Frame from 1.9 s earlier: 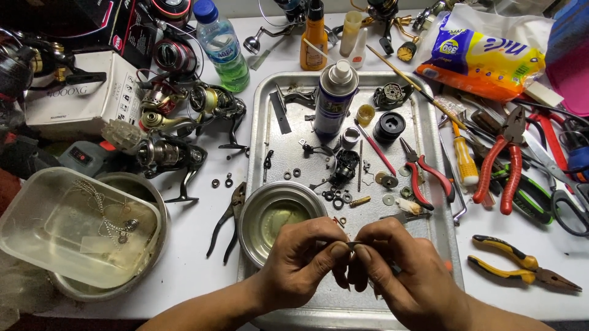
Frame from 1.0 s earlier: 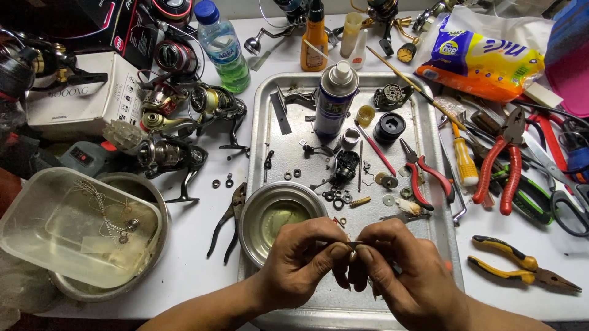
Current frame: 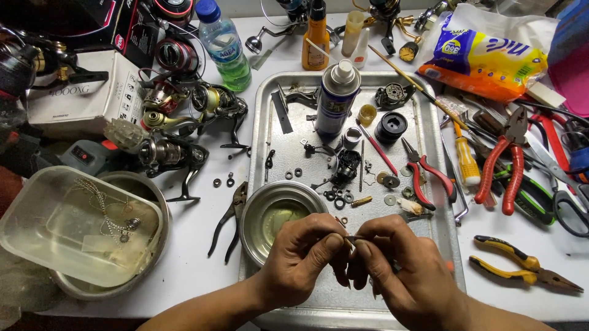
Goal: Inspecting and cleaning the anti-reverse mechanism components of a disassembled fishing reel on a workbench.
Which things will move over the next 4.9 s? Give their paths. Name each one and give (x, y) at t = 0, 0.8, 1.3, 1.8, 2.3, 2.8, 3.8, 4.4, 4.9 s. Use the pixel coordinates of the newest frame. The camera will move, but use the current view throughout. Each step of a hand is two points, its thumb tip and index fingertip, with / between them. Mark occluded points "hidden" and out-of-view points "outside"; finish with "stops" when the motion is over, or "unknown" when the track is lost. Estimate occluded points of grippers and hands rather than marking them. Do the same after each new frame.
flat grey cutter blade: (357, 238) (360, 244) (361, 246) (360, 246) (360, 248) (361, 250) (357, 261) (355, 263) (354, 277)
tiny metal ball bearing: (347, 240) (352, 249) (353, 250) (352, 250) (352, 253) (354, 257) hidden hidden hidden
left hand: (338, 242)/(346, 244) (344, 252)/(349, 250) (347, 253)/(349, 252) (346, 253)/(348, 253) (345, 255)/(353, 256) (350, 261)/(354, 258) (352, 279)/(350, 266) (345, 242)/(347, 254) (333, 221)/(349, 233)
right hand: (362, 250)/(360, 243) (366, 253)/(364, 247) (365, 255)/(363, 250) (361, 256)/(359, 250) (366, 257)/(363, 258) (364, 259)/(363, 259) (364, 266)/(363, 270) (362, 273)/(360, 265) (364, 283)/(364, 274)

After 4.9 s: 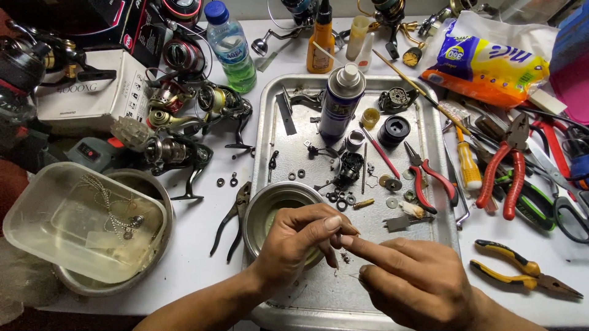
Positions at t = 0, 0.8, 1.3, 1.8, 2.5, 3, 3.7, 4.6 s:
flat grey cutter blade: (357, 277) (397, 260) (391, 268) (389, 271) (386, 269) (378, 270) (377, 271) (365, 235)
left hand: (337, 221)/(352, 234) (364, 262)/(370, 258) (363, 262)/(363, 254) (356, 245)/(366, 243) (349, 238)/(360, 240) (348, 235)/(356, 235) (352, 240)/(358, 238) (349, 240)/(356, 242)
right hand: (367, 282)/(367, 273) (405, 265)/(391, 252) (401, 273)/(393, 262) (398, 262)/(395, 259) (398, 274)/(395, 264) (387, 278)/(386, 262) (390, 278)/(385, 262) (372, 245)/(372, 240)

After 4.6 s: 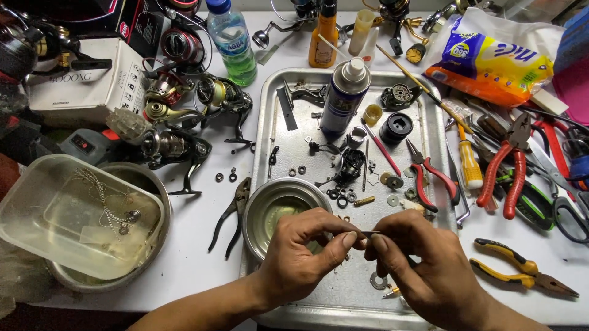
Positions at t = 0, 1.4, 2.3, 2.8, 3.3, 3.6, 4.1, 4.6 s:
left hand: (355, 238)/(362, 241) (349, 235)/(355, 234) stops
right hand: (377, 244)/(376, 238) (365, 239)/(368, 232) (366, 239)/(373, 231) (364, 238)/(371, 233) (366, 239)/(372, 234) stops

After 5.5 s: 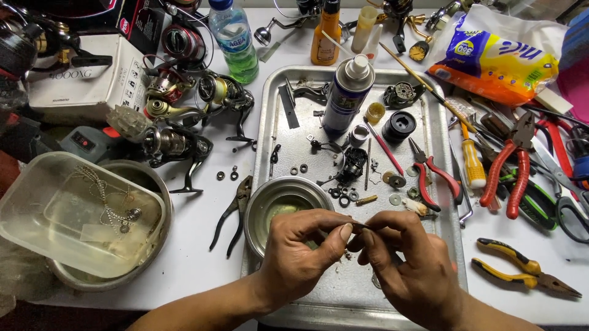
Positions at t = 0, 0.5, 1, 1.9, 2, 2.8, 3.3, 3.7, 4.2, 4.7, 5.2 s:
flat grey cutter blade: (362, 225) (361, 225) (362, 225) (361, 226) (361, 227) (361, 226) (372, 194) (395, 182) (404, 194) (381, 222) (387, 246)
left hand: (351, 230)/(357, 229) (350, 229)/(356, 228) (352, 227)/(362, 226) (348, 229)/(363, 227) (350, 230)/(362, 226) (333, 221)/(330, 214) (305, 212)/(296, 207) (299, 192)/(285, 191) (290, 192)/(291, 167) (284, 185)/(284, 177) (297, 190)/(280, 184)
right hand: (364, 242)/(374, 226) (364, 241)/(374, 225) (367, 237)/(372, 226) (366, 237)/(373, 226) (366, 238)/(373, 227) (367, 237)/(372, 226) (375, 203)/(382, 192) (401, 186)/(408, 177) (406, 188)/(408, 184) (383, 228)/(387, 224) (387, 249)/(391, 248)

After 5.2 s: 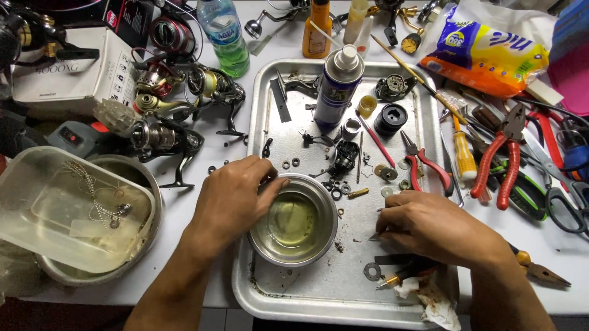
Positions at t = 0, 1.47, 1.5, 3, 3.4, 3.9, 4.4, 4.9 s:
small forked metal plate tool: (390, 212) (390, 212) (390, 212) (391, 211) (386, 207) (335, 208) (338, 212) hidden
left hand: (287, 183)/(271, 177) (308, 214)/(304, 215) (308, 215)/(305, 214) (307, 211)/(319, 188) (296, 210)/(320, 194) (324, 216)/(325, 200) (324, 215)/(327, 199) (334, 223)/(342, 205)
right hand: (378, 240)/(383, 240) (388, 200)/(387, 182) (388, 200)/(387, 183) (395, 220)/(399, 200) (390, 218)/(392, 208) (334, 213)/(336, 225) (337, 220)/(340, 227) (345, 218)/(328, 216)

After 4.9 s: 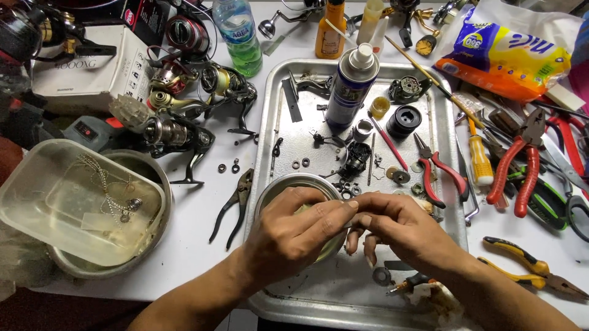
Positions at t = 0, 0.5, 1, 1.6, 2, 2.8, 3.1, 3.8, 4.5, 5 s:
small forked metal plate tool: hidden hidden hidden hidden hidden (370, 202) (357, 220) (355, 219) (360, 223) (356, 228)
left hand: (346, 222)/(356, 205) (346, 233)/(367, 216) (360, 243)/(381, 225) (342, 242)/(336, 195) (339, 243)/(324, 177) (316, 213)/(314, 169) (349, 232)/(346, 220) (348, 226)/(345, 224) (351, 232)/(348, 228) (352, 240)/(349, 222)
right hand: (356, 219)/(339, 217) (359, 216)/(343, 214) (365, 208)/(354, 204) (366, 218)/(361, 210) (370, 218)/(363, 213) (374, 209)/(370, 212) (363, 226)/(367, 231) (362, 230)/(361, 228) (370, 217)/(362, 234) (361, 225)/(360, 240)

